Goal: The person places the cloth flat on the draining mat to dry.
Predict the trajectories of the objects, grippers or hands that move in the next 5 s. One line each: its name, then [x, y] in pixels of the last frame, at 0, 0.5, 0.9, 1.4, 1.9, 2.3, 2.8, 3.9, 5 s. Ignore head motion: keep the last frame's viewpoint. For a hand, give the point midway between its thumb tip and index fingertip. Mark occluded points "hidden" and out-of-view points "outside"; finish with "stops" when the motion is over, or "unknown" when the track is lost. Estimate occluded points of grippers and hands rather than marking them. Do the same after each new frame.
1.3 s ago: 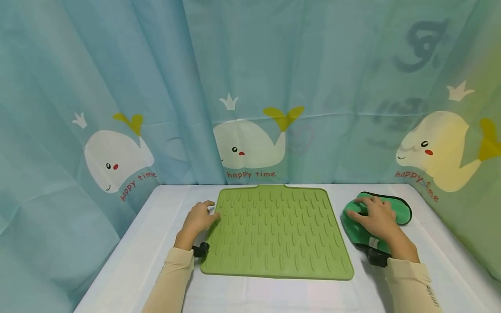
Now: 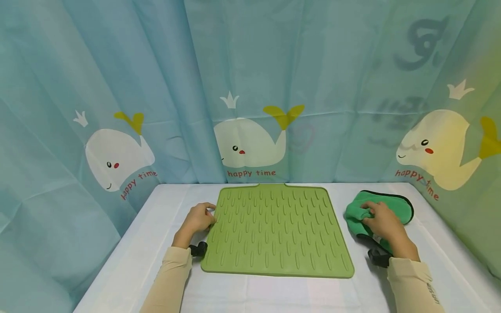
green cloth with black trim: [376, 218] [374, 216] [372, 209] [364, 200] [351, 196] [342, 195] [325, 192] [286, 187] [264, 204]
right hand: [365, 214] [372, 209] [379, 199] [375, 191] [365, 186] [354, 184] [338, 183] [294, 178] [274, 197]

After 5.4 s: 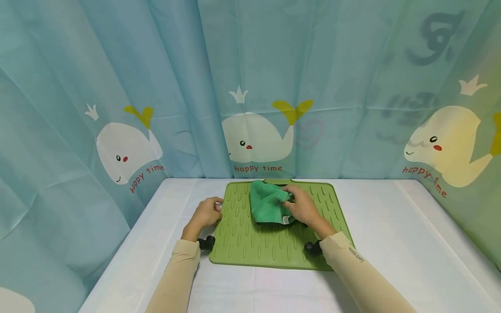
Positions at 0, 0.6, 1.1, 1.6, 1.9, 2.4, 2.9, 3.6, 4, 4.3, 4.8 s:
left hand: [221, 208] [224, 206] [238, 219] [249, 230] [252, 230] [257, 219] [248, 204] [238, 203] [243, 213] [248, 220] [245, 218]
right hand: [281, 197] [286, 198] [302, 212] [302, 222] [302, 223] [305, 219] [319, 212] [331, 211] [332, 213] stops

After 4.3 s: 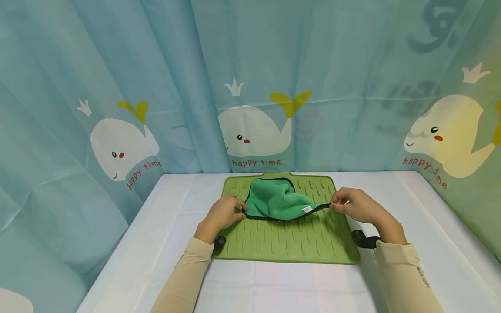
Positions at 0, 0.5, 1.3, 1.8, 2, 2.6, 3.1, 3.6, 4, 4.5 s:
green cloth with black trim: [276, 201] [277, 200] [276, 211] [277, 216] [277, 220] stops
left hand: [246, 216] [244, 214] [236, 229] [236, 237] [234, 241] [234, 242] [231, 242] [232, 237] [243, 210] [251, 202]
right hand: [331, 208] [333, 209] [337, 234] [341, 243] [341, 246] [342, 249] [342, 250] [335, 240] [310, 220] [292, 215]

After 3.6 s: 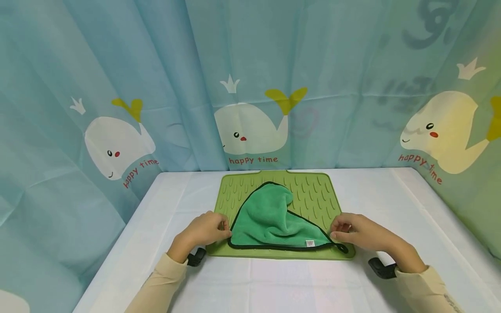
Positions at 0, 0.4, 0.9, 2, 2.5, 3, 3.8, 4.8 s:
left hand: [229, 235] [240, 208] [248, 200] [238, 196] [234, 202] [241, 193] [237, 185] [237, 185]
right hand: [331, 236] [306, 218] [289, 213] [316, 202] [326, 205] [303, 195] [313, 184] [319, 185]

